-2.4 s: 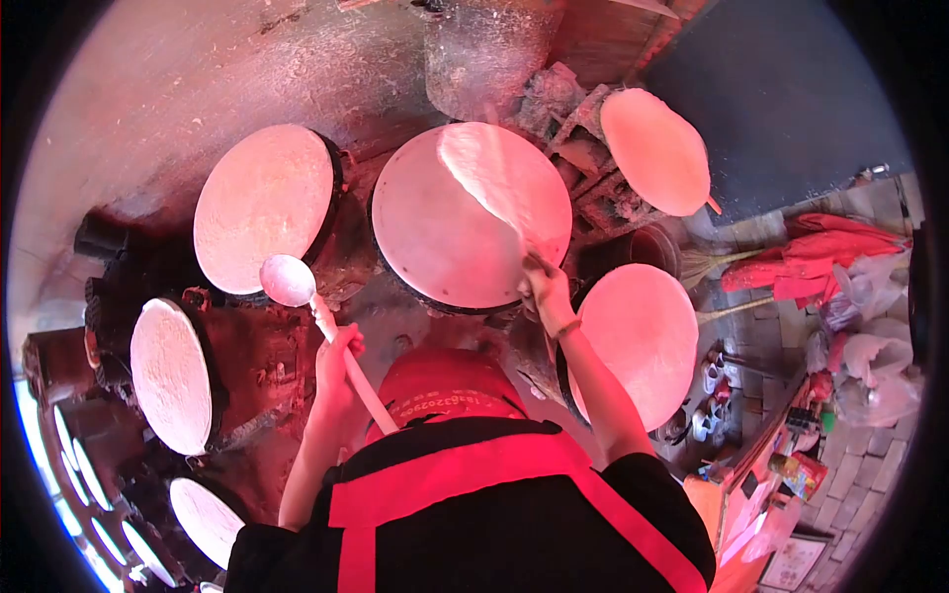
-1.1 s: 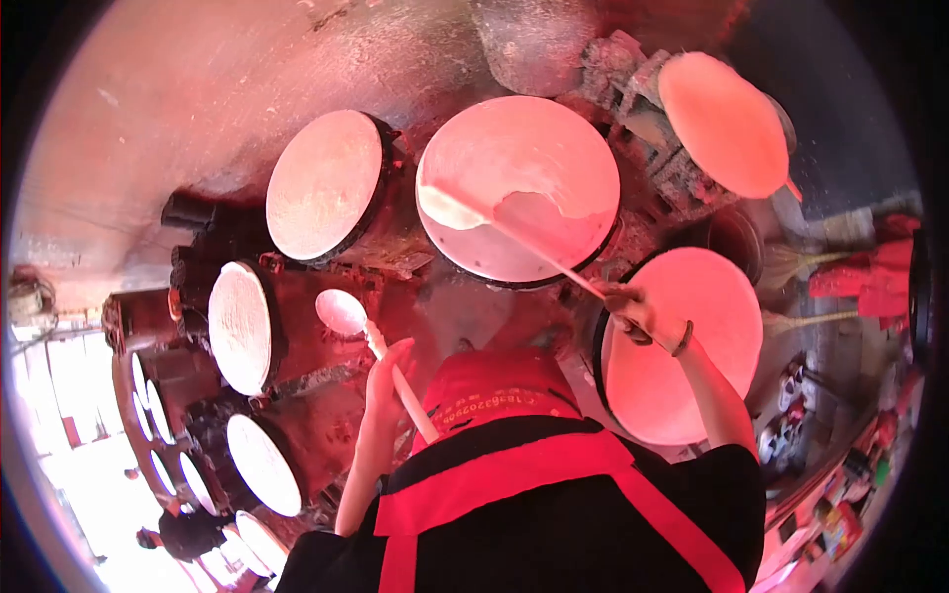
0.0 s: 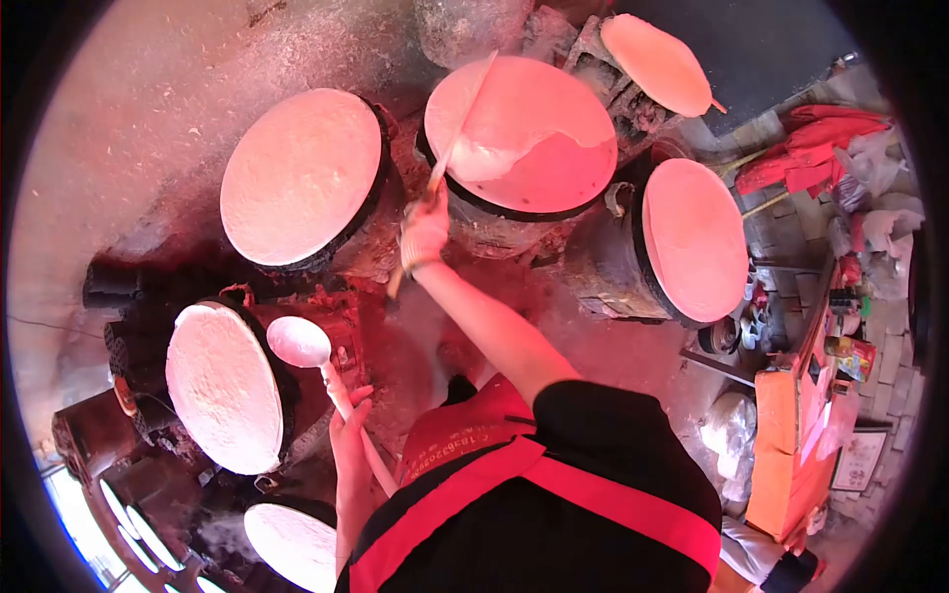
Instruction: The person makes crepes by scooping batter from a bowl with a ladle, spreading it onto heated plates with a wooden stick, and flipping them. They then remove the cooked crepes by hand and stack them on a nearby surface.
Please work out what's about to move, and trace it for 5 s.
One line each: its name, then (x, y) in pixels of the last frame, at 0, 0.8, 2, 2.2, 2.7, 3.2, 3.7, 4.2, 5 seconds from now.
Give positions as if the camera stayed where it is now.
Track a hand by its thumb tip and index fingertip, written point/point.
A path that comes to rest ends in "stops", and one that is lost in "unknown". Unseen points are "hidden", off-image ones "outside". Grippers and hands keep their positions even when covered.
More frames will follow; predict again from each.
ladle with pale handle: (332, 382) (414, 327) (530, 265) (527, 252) (540, 204) (468, 269) (544, 283) (645, 220) (587, 125)
long flat wooden stick: (443, 166) (566, 205) (603, 188) (597, 183) (570, 210) (564, 206) (650, 177) (684, 140) (716, 104)
thin round cooked crepe: (695, 240) (695, 240) (695, 240) (695, 240) (695, 240) (695, 240) (706, 236) (764, 135) (664, 76)
left hand: (366, 405)/(366, 391) (448, 348)/(445, 333) (541, 274)/(538, 277) (536, 257)/(534, 263) (549, 192)/(545, 197) (477, 275)/(472, 278) (542, 286)/(550, 286) (643, 225)/(648, 225) (591, 126)/(590, 133)
right hand: (425, 192)/(438, 178) (581, 246)/(571, 233) (614, 213)/(608, 201) (619, 225)/(611, 212) (584, 258)/(576, 242) (587, 295)/(588, 279) (682, 240)/(684, 240) (806, 97)/(791, 89) (699, 103)/(696, 105)

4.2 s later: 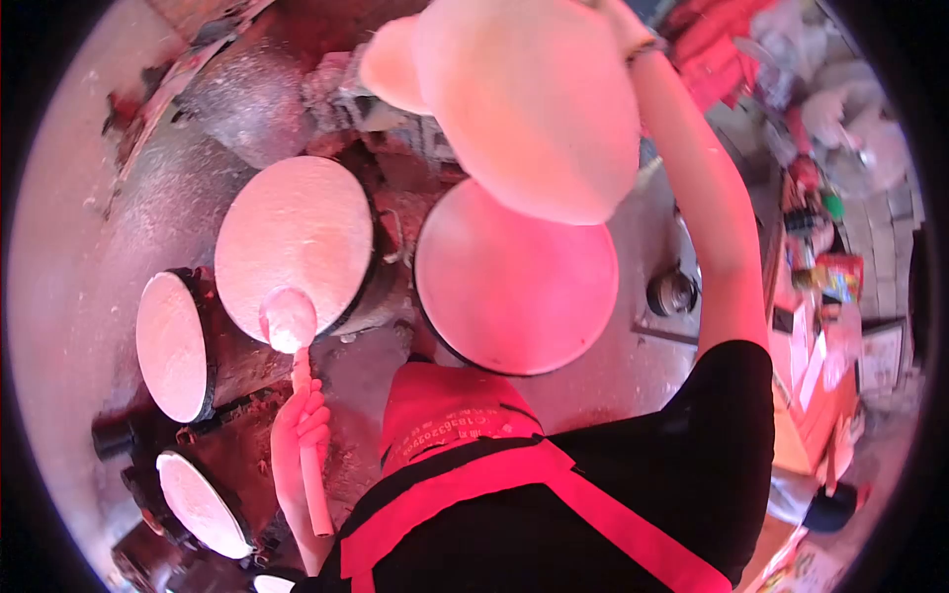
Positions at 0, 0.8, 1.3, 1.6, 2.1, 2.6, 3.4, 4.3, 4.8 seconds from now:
ladle with pale handle: (302, 380) (245, 295) (453, 573) outside (611, 579) (570, 581) outside outside (616, 496)
long flat wooden stick: (434, 172) (508, 75) (364, 495) outside outside outside outside (589, 572) (639, 391)
thin round cooked crepe: (531, 104) (447, 64) stops
left hand: (298, 389)/(309, 382) (244, 299)/(255, 296) (454, 577)/(462, 570) outside (608, 582)/(609, 578) (565, 585)/(565, 584) outside outside (627, 486)/(622, 487)
right hand: (538, 1)/(518, 6) (483, 87)/(483, 91) (427, 504)/(426, 498) outside outside outside outside (626, 512)/(622, 545) (703, 374)/(691, 363)

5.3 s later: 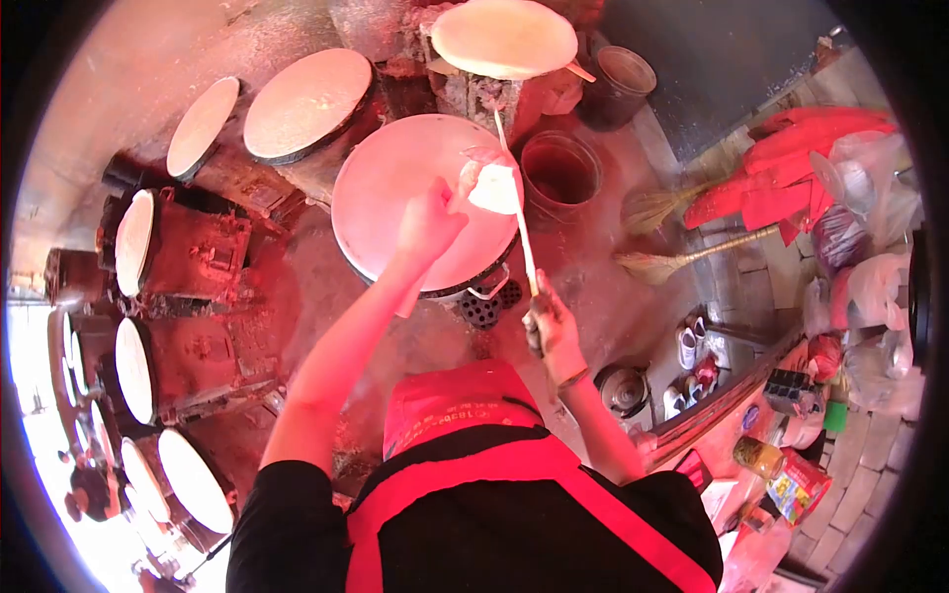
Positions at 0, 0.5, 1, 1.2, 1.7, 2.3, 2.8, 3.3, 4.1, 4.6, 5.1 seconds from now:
ladle with pale handle: (442, 225) (337, 103) (246, 297) (243, 309) (263, 322) (311, 353) (320, 368) (329, 393) (254, 383) (239, 401) (266, 392)
long flat wooden stick: (522, 230) (451, 219) (429, 221) (416, 195) (416, 192) (431, 204) (438, 193) (439, 217) (324, 234) (349, 271) (328, 291)
left hand: (457, 211)/(447, 202) (338, 98)/(355, 103) (261, 297)/(259, 306) (257, 311)/(255, 319) (274, 321)/(278, 322) (323, 351)/(329, 346) (333, 367)/(340, 360) (342, 391)/(348, 387) (264, 393)/(273, 389) (251, 408)/(259, 405) (275, 403)/(284, 393)
right hand: (537, 299)/(537, 276) (438, 252)/(450, 237) (413, 236)/(427, 225) (408, 213)/(421, 201) (408, 217)/(421, 206) (451, 227)/(447, 219) (478, 209)/(467, 205) (511, 229)/(497, 229) (324, 272)/(325, 261) (338, 294)/(351, 278) (338, 312)/(341, 306)

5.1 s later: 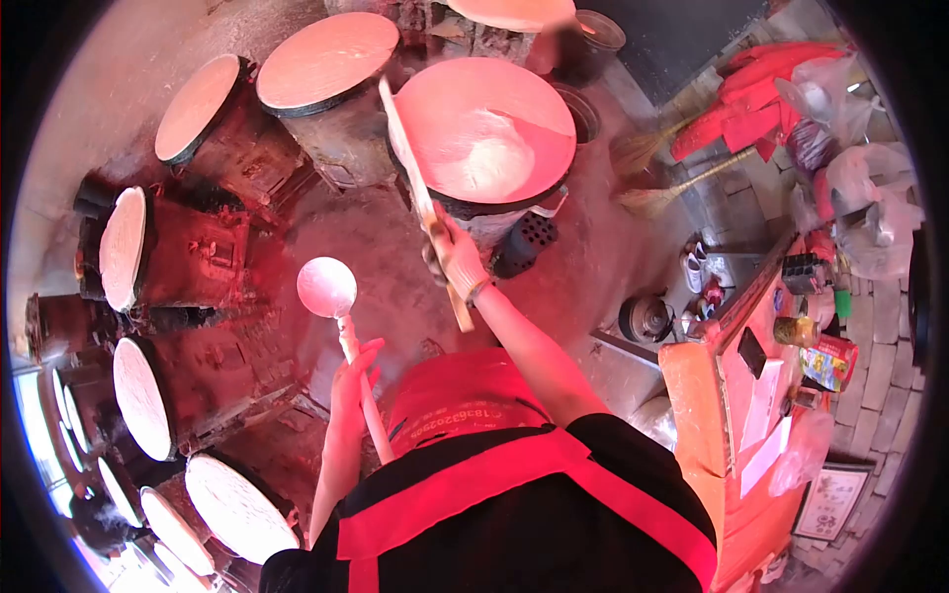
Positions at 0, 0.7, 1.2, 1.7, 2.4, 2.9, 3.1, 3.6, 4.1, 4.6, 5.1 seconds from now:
ladle with pale handle: (350, 344) (437, 300) (444, 282) (434, 256) (462, 175) (400, 194) (349, 213) (182, 361) (129, 393) (89, 356) (96, 380)
long flat wooden stick: (424, 203) (562, 175) (588, 152) (536, 167) (526, 187) (517, 196) (510, 203) (250, 201) (107, 210) (102, 204) (60, 248)
thin round crepe with ragged edge: (122, 248) (122, 248) (122, 248) (122, 248) (122, 248) (122, 248) (122, 248) (122, 248) (129, 253) (148, 248) (108, 256)
left hand: (368, 351)/(370, 342) (461, 309)/(456, 301) (467, 289)/(470, 293) (443, 265)/(445, 268) (472, 175)/(467, 177) (420, 167)/(421, 173) (361, 203)/(364, 207) (187, 352)/(188, 357) (129, 389)/(131, 386) (89, 358)/(90, 350) (95, 382)/(97, 374)
right hand: (442, 220)/(437, 220) (591, 207)/(579, 197) (579, 175)/(577, 161) (544, 195)/(541, 185) (530, 227)/(529, 216) (521, 213)/(518, 206) (507, 235)/(511, 223) (277, 245)/(282, 231) (117, 205)/(120, 204) (115, 199)/(121, 193) (70, 230)/(72, 225)

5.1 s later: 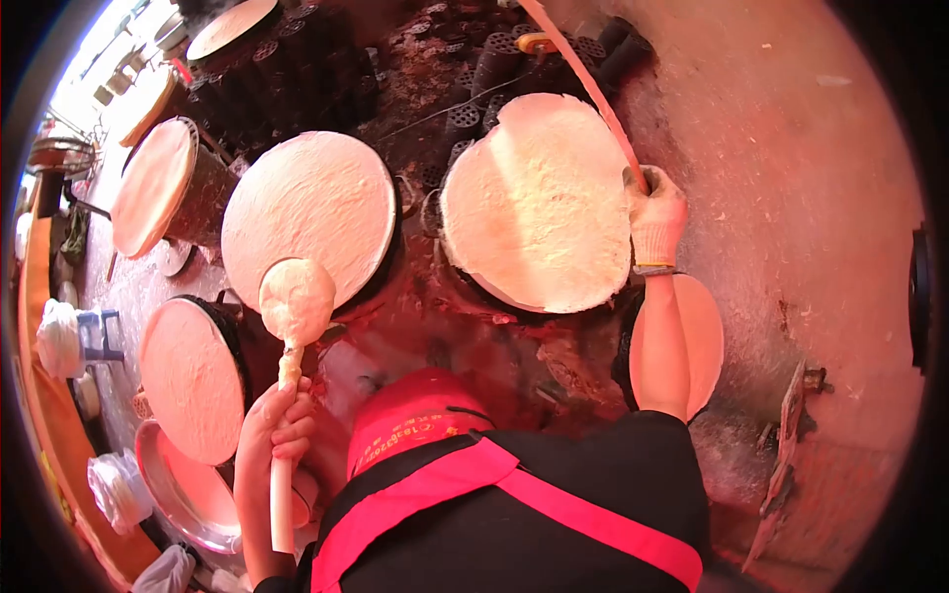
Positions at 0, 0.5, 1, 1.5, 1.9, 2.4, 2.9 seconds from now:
ladle with pale handle: (289, 382) (176, 419) (132, 453) (120, 465) (113, 464) (139, 472) (370, 287)
long flat wooden stick: (605, 111) (363, 55) (96, 69) (116, 275) (131, 281) (225, 218) (560, 281)
thin round crepe with ragged edge: (540, 205) (465, 189) (242, 74) (143, 193) (151, 187) stops
left hand: (284, 383)/(302, 385) (176, 420)/(185, 418) (131, 453)/(139, 450) (121, 471)/(124, 463) (115, 473)/(119, 464) (141, 471)/(148, 468) (392, 288)/(384, 278)
right hand: (630, 173)/(634, 173) (419, 101)/(442, 94) (100, 76)/(113, 54) (123, 226)/(123, 224) (143, 238)/(141, 235) (280, 293)/(294, 299) (581, 414)/(571, 381)

